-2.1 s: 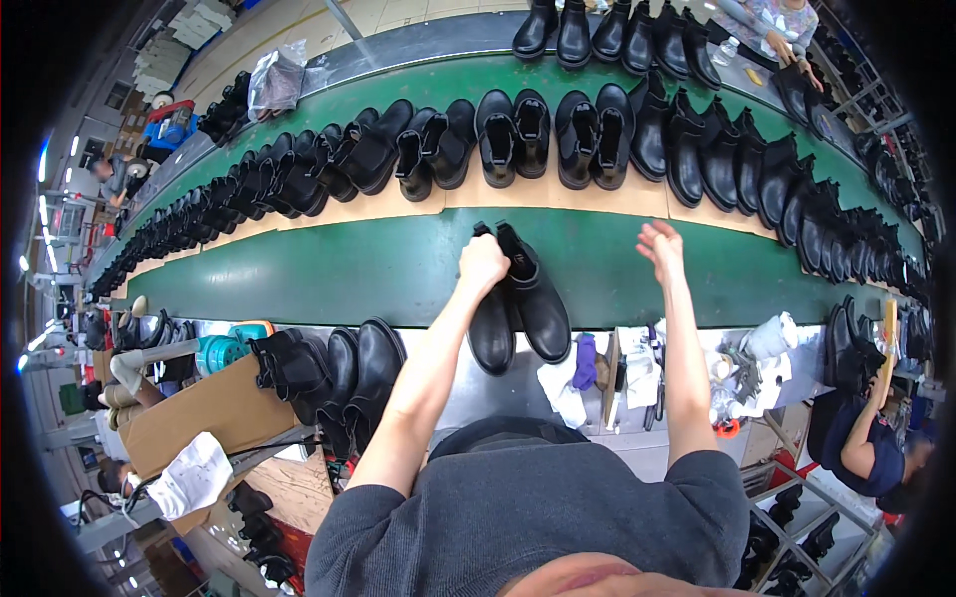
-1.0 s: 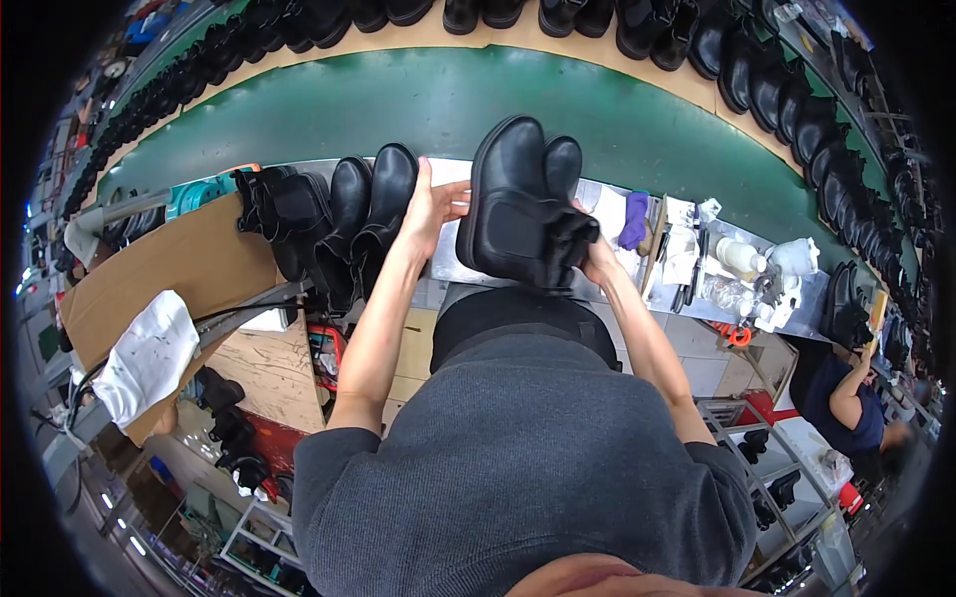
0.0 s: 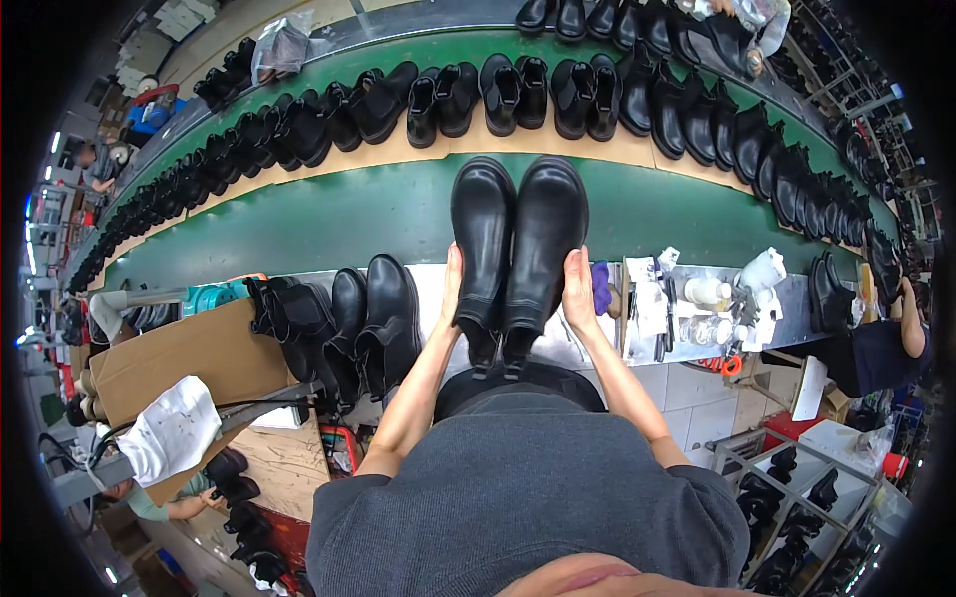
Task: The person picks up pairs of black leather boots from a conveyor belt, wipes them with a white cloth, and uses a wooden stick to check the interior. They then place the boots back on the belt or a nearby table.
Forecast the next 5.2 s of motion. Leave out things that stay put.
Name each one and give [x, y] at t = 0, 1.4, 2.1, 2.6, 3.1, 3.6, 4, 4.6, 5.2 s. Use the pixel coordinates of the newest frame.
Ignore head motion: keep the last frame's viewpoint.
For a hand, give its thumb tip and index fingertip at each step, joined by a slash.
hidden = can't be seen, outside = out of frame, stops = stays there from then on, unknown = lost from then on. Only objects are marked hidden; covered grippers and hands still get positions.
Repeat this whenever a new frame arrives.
black leather ankle boot: [481, 254] [475, 200] [470, 297] [456, 284] [464, 307] [443, 281] [425, 294] [465, 331] [439, 310]
black leather ankle boot: [544, 254] [523, 193] [519, 290] [547, 277] [567, 304] [578, 271] [576, 276] [532, 261] [532, 261]
left hand: [449, 248]/[485, 237] [444, 225]/[472, 226] [465, 264]/[428, 265] [471, 240]/[446, 216] [472, 229]/[479, 222] [417, 223]/[485, 223] [397, 221]/[460, 220] [418, 269]/[491, 253] [423, 259]/[451, 255]
right hand: [584, 244]/[539, 241] [558, 206]/[545, 220] [528, 262]/[552, 249] [529, 245]/[536, 224] [534, 237]/[521, 252] [569, 216]/[518, 219] [566, 209]/[536, 232] [451, 262]/[453, 196] [521, 262]/[508, 239]

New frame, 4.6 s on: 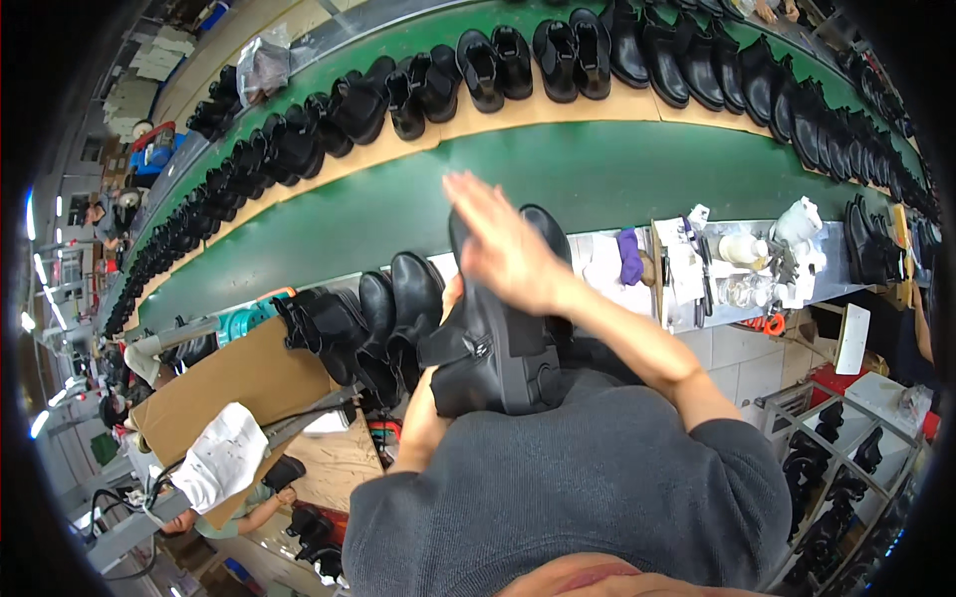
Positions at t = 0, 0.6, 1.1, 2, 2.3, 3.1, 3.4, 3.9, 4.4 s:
black leather ankle boot: [485, 328] [458, 307] [492, 281] [479, 291] [451, 330] [497, 285] stops
black leather ankle boot: [547, 246] [547, 246] [537, 269] [511, 273] [521, 288] [539, 260] stops
left hand: [427, 273]/[503, 242] [436, 257]/[466, 247] [487, 250]/[464, 251] [486, 286]/[487, 282] [486, 289]/[494, 279] [468, 279]/[490, 282] stops
right hand: [458, 264]/[450, 192] [537, 247]/[522, 222] [548, 264]/[557, 253] [540, 328]/[547, 305] [533, 306]/[550, 281] [515, 304]/[523, 302] [514, 308]/[520, 302] [507, 307]/[525, 302] [506, 306]/[524, 300]

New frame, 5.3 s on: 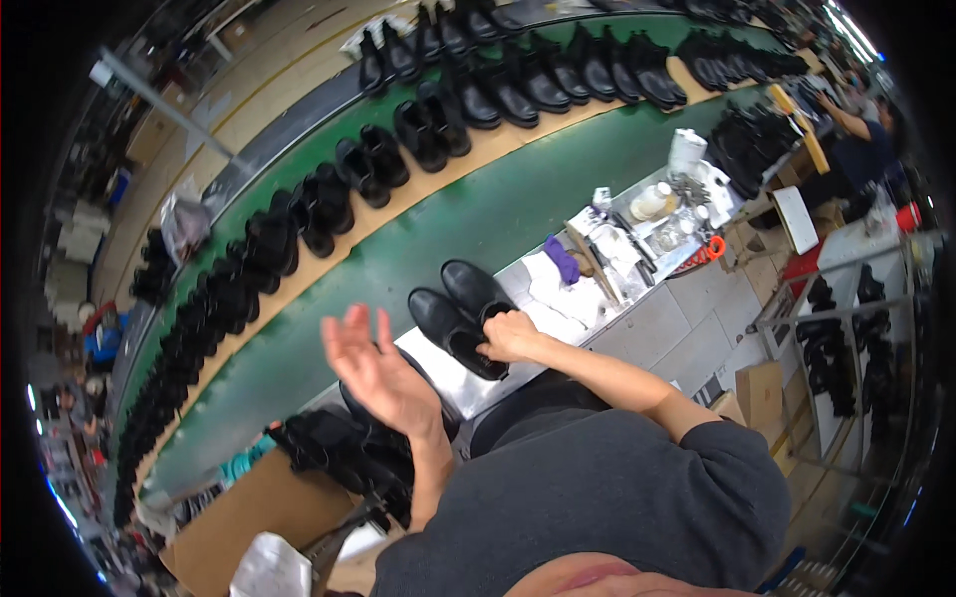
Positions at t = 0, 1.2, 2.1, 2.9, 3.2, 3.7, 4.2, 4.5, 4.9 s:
black leather ankle boot: [453, 331] [503, 309] [432, 339] [442, 336] stops
black leather ankle boot: [481, 298] [480, 319] stops
black leather ankle boot: [735, 164] [735, 164] [724, 163] [733, 80] [617, 131] [555, 221] [562, 219] [560, 230] [524, 246]
black leather ankle boot: [747, 149] [747, 149] [734, 141] [730, 109] [678, 158] [607, 180] [549, 177] [569, 183] [578, 207]
left hand: [356, 362]/[331, 318] [458, 303]/[427, 265] [452, 376]/[427, 378] [445, 215]/[429, 209] [533, 128]/[589, 128] [501, 210]/[538, 189] [487, 199]/[528, 184] [496, 215]/[513, 223] [476, 245]/[499, 235]
right hand: [483, 350]/[499, 340] [535, 290]/[534, 276] [737, 138]/[737, 129] [756, 113]/[757, 104] [682, 149]/[676, 143] [642, 160]/[616, 158] [580, 191]/[551, 214] [585, 189]/[558, 208] [580, 186]/[561, 190]

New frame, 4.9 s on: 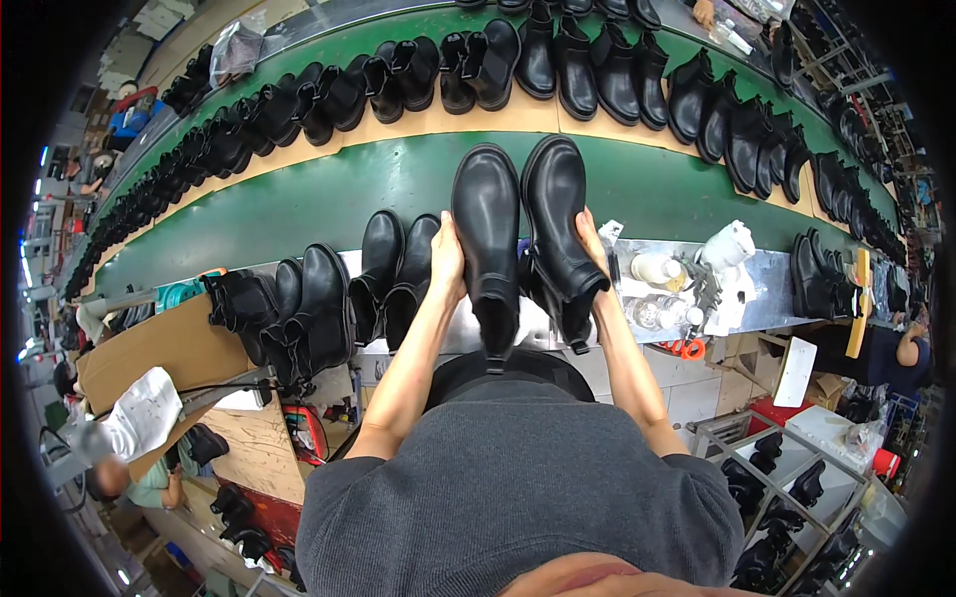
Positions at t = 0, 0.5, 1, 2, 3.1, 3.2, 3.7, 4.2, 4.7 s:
black leather ankle boot: [487, 239] [494, 251] [495, 263] [478, 285] hidden hidden hidden [467, 290] [467, 290]
black leather ankle boot: [562, 236] [585, 248] [605, 257] [584, 290] [466, 383] [458, 392] [382, 424] [278, 569] [191, 533]
left hand: [442, 213]/[475, 213] [494, 232]/[487, 216] [478, 231]/[506, 234] [452, 246]/[495, 256] [511, 235]/[523, 228] [515, 245]/[519, 236] [447, 253]/[469, 253] [315, 451]/[329, 409] [238, 439]/[257, 399]
right hand: [581, 215]/[567, 204] [589, 221]/[579, 203] [601, 223]/[566, 220] [607, 242]/[566, 237] [556, 268]/[518, 269] [548, 278]/[510, 283] [524, 263]/[490, 264] [328, 393]/[316, 372] [268, 361]/[266, 353]

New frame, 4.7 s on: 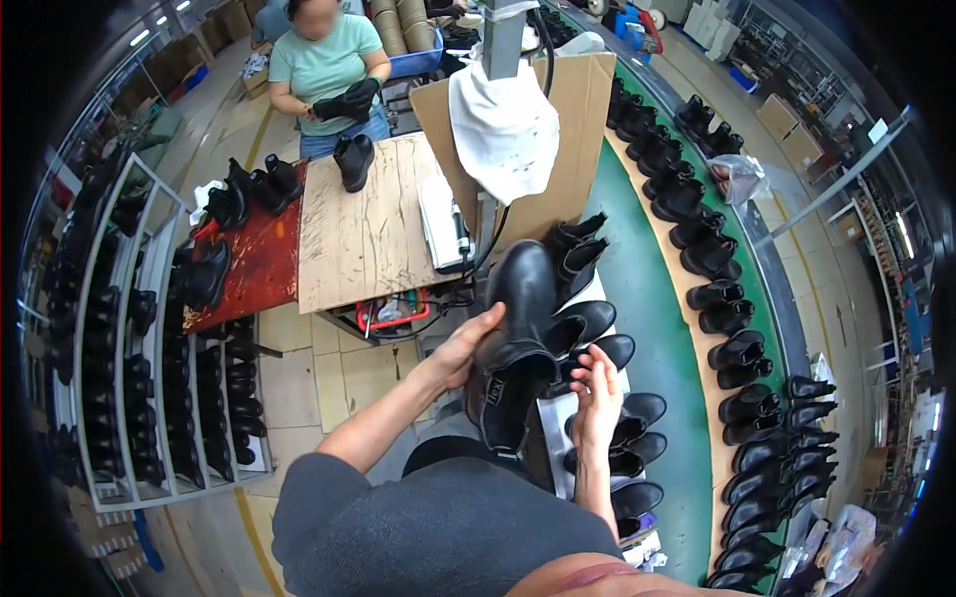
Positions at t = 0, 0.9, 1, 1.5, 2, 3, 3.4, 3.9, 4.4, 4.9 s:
black leather ankle boot: [515, 343] [442, 199] [451, 192] [454, 199] [394, 208] [488, 474] [512, 471] [509, 464] [502, 471] [500, 473]
pointed wooden stick: hidden hidden hidden hidden hidden [635, 532] [572, 533] [570, 513] [564, 526] [559, 533]
left hand: [490, 303]/[523, 319] [445, 173]/[425, 168] [458, 165]/[438, 162] [467, 176]/[450, 167] [415, 188]/[423, 200] [528, 520]/[524, 463] [545, 519]/[548, 464] [551, 514]/[555, 473] [551, 512]/[543, 476] [550, 513]/[540, 476]
right hand: [599, 364]/[592, 349] [582, 327]/[578, 319] [571, 322]/[568, 316] [562, 337]/[562, 330] [543, 338]/[547, 332] [621, 539]/[634, 539] [575, 540]/[572, 522] [569, 514]/[569, 520] [559, 527]/[564, 534] [555, 534]/[561, 529]

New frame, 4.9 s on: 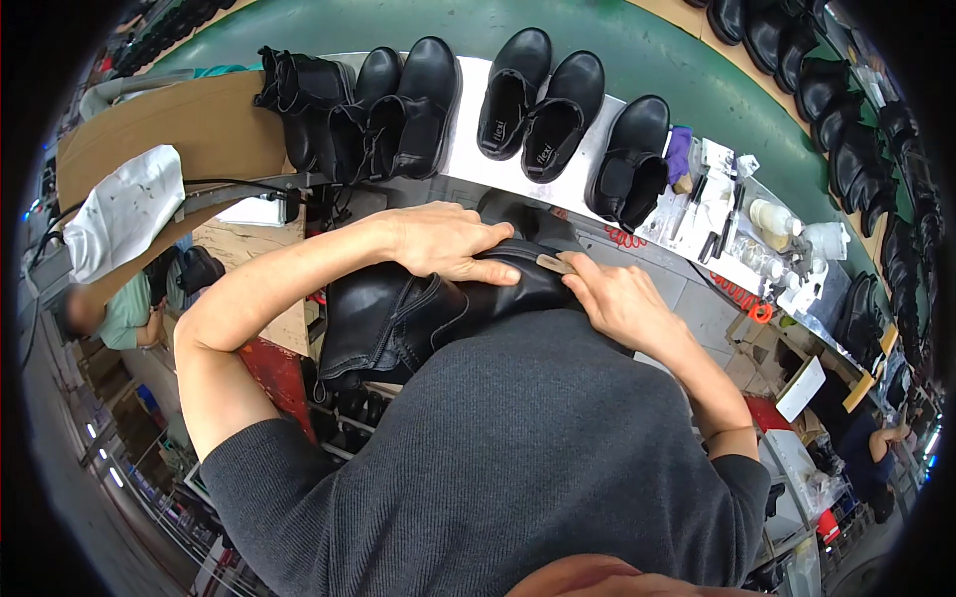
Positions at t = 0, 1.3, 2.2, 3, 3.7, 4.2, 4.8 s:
black leather ankle boot: [430, 306] [390, 109] [498, 29] [353, 321] [199, 202] [217, 192] [288, 307]
pointed wooden stick: [575, 272] [741, 170] [602, 100] [367, 252] [330, 216] [322, 214] [332, 269]
left hand: [517, 280]/[487, 244] [375, 87]/[405, 80] [408, 14]/[459, 9] [333, 305]/[345, 281] [164, 206]/[181, 197] [178, 216]/[194, 188] [255, 295]/[277, 268]
right hand: [567, 280]/[576, 263] [729, 203]/[727, 142] [606, 75]/[581, 81] [356, 246]/[365, 272] [319, 206]/[328, 226] [307, 198]/[312, 203] [314, 260]/[325, 270]

